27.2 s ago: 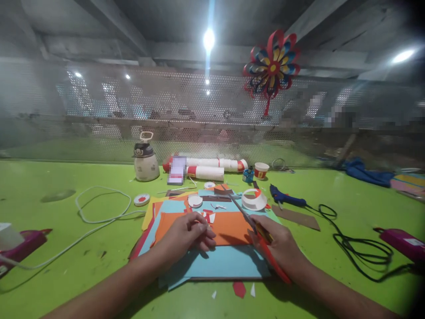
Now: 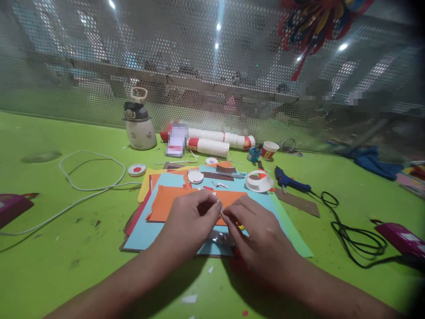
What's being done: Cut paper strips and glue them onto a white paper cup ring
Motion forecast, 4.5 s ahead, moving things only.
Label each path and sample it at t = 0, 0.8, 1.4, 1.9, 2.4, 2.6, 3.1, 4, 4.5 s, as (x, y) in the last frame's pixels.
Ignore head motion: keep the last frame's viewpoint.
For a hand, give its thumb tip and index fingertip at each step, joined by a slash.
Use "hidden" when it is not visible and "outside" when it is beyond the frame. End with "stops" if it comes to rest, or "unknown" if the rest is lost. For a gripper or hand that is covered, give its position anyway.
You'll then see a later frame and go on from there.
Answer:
small white paper piece: (220, 209) (219, 206) (221, 208) (218, 203) (224, 209) (222, 205) (229, 211) (218, 205) (226, 207)
left hand: (223, 205)/(223, 216) (223, 203)/(221, 212) (226, 205)/(223, 215) (221, 196)/(218, 203) (228, 201)/(224, 208) (225, 198)/(222, 206) (238, 209)/(231, 217) (228, 201)/(218, 207) (234, 213)/(224, 214)
right hand: (228, 217)/(223, 226) (235, 216)/(231, 222) (228, 216)/(225, 228) (236, 215)/(236, 220) (227, 213)/(232, 226) (228, 208)/(235, 226) (225, 217)/(229, 232) unknown

